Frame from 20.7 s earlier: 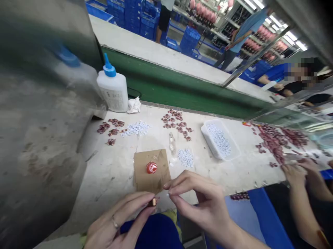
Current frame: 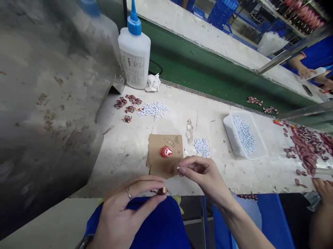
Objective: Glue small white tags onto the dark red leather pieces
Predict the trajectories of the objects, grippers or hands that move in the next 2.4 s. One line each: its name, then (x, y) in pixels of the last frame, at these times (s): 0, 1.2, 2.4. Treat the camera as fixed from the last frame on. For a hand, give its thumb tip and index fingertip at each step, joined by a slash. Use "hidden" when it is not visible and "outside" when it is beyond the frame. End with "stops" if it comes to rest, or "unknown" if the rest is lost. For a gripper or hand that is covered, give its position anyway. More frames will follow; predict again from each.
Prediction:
dark red leather piece: (161, 191) (149, 181) (162, 182)
small white tag: (178, 168) (172, 153) (169, 181)
left hand: (160, 191)/(162, 188) (152, 183)/(150, 179) (161, 184)/(162, 181)
right hand: (178, 169)/(179, 168) (177, 155)/(174, 156) (173, 184)/(169, 183)

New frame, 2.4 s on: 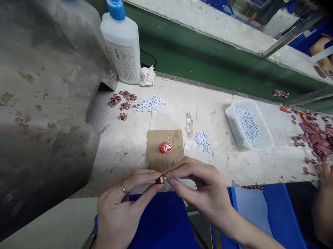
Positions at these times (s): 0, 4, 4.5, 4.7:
dark red leather piece: (160, 180) (200, 98) stops
right hand: (170, 182)/(165, 182) (208, 160)/(201, 157) (207, 157)/(204, 160) (207, 155)/(203, 158)

